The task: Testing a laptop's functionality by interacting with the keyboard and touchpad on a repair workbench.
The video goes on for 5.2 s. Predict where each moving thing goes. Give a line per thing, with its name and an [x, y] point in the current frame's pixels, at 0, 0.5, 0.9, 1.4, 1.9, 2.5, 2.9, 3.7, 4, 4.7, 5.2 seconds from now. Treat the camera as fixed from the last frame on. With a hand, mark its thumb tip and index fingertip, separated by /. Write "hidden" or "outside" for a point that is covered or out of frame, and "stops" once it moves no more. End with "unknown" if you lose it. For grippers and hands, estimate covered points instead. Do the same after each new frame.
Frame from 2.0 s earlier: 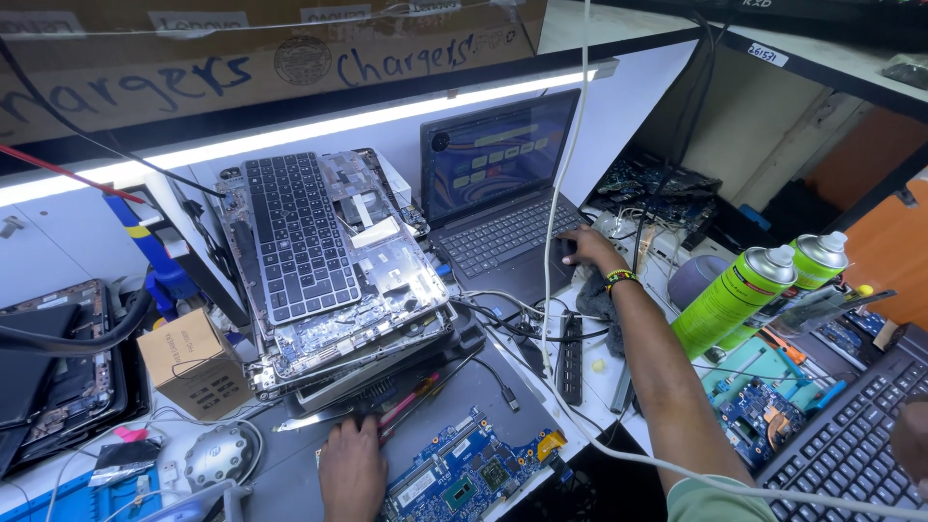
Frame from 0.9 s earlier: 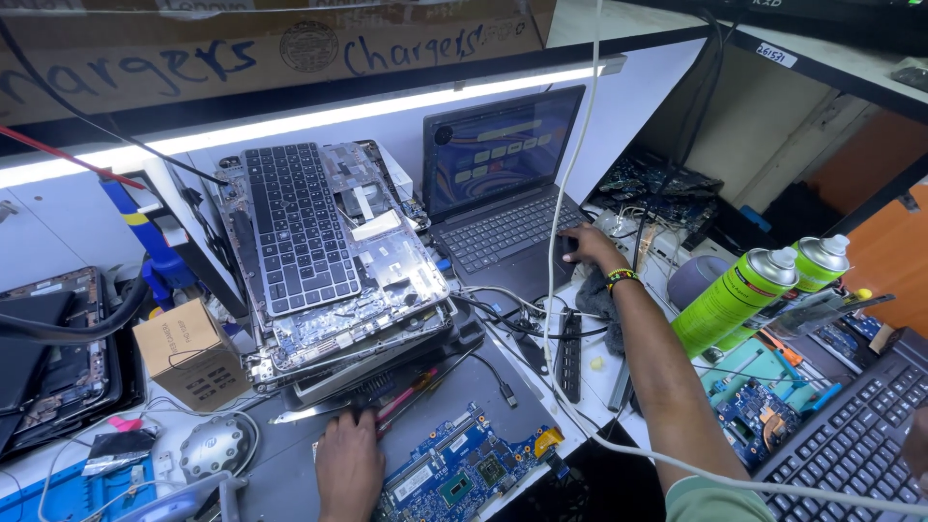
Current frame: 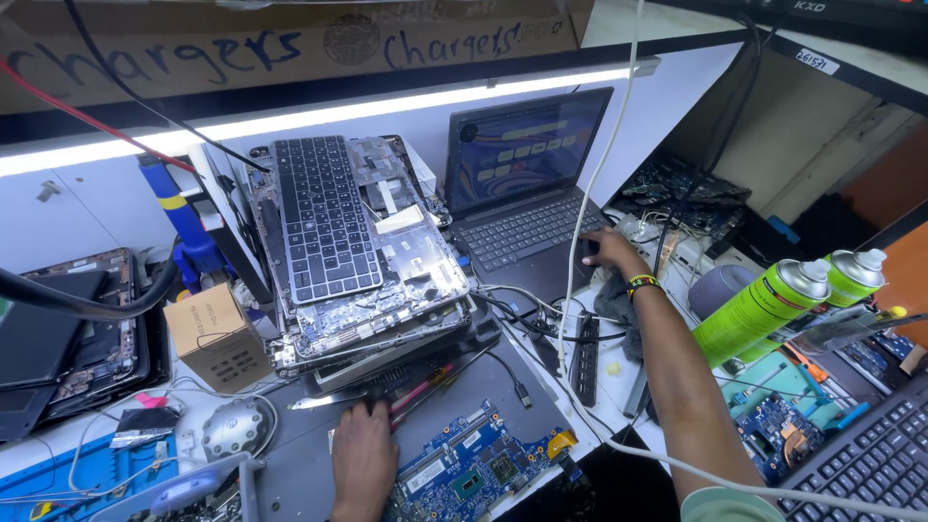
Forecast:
small black computer mouse: [590, 248] [591, 249] [592, 248] [569, 262] [534, 280] [539, 284] [539, 282] [546, 278] stops
right hand: [583, 263]/[576, 233] [584, 263]/[578, 234] [584, 263]/[577, 234] [553, 260]/[553, 241] [517, 293]/[521, 267] [517, 297]/[537, 272] [516, 293]/[539, 269] [527, 267]/[553, 243] [531, 268]/[553, 246] stops

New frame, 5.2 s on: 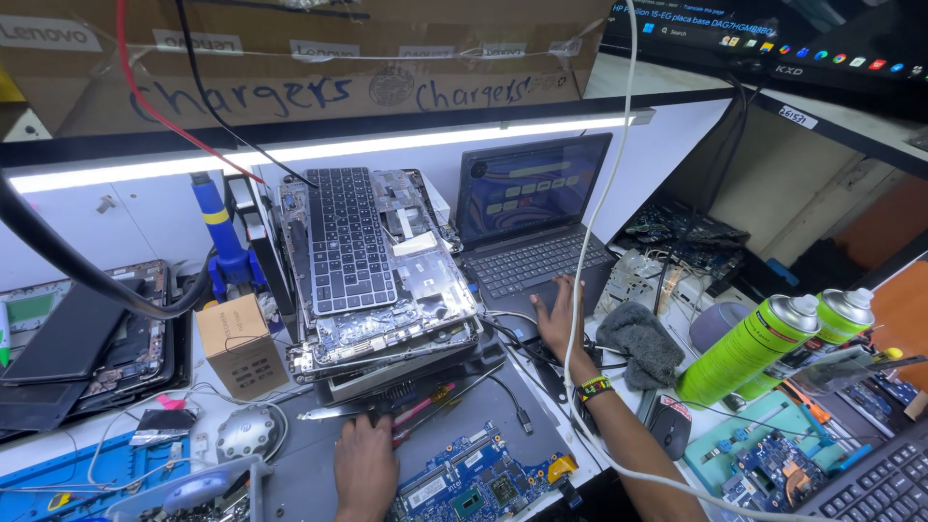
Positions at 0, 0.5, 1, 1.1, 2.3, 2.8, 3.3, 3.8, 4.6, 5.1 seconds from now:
small black computer mouse: [551, 306] [549, 306] [548, 306] [547, 306] [545, 306] [544, 306] [544, 307] [561, 293] [588, 282] [587, 283]
right hand: [534, 295]/[552, 279] [533, 295]/[551, 280] [533, 296]/[551, 281] [533, 296]/[550, 281] [530, 300]/[542, 291] [529, 301]/[542, 290] [528, 302]/[541, 290] [539, 296]/[563, 269] [579, 294]/[583, 268] [579, 297]/[577, 267]

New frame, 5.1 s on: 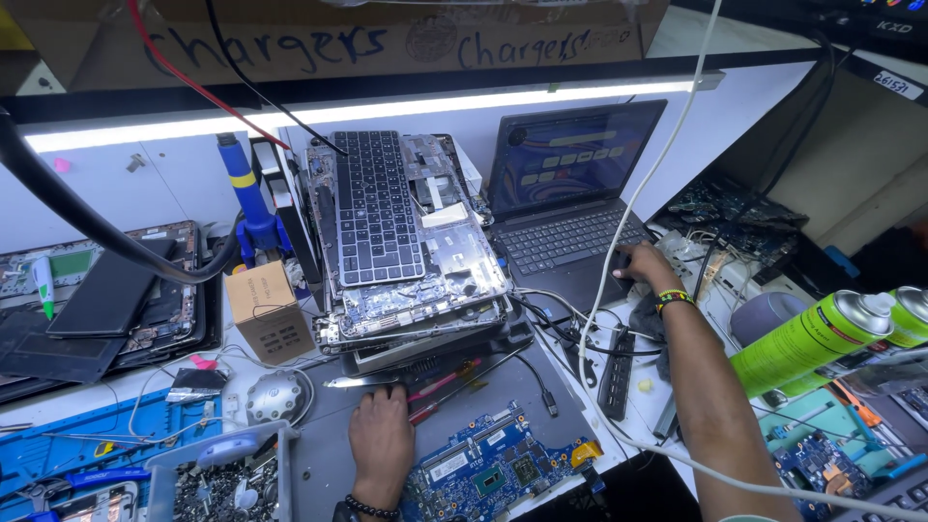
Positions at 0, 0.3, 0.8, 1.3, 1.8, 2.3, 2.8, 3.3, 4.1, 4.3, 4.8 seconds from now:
small black computer mouse: [622, 261] [622, 259] [623, 259] [622, 259] [621, 256] [621, 255] [621, 256] [622, 256] [621, 257] [622, 255] [597, 269]
right hand: [613, 275]/[613, 243] [613, 274]/[615, 242] [613, 272]/[614, 243] [613, 270]/[615, 244] [610, 271]/[612, 241] [610, 270]/[612, 241] [612, 272]/[613, 243] [613, 272]/[613, 240] [613, 271]/[613, 242] [612, 271]/[624, 235] [583, 275]/[587, 261]

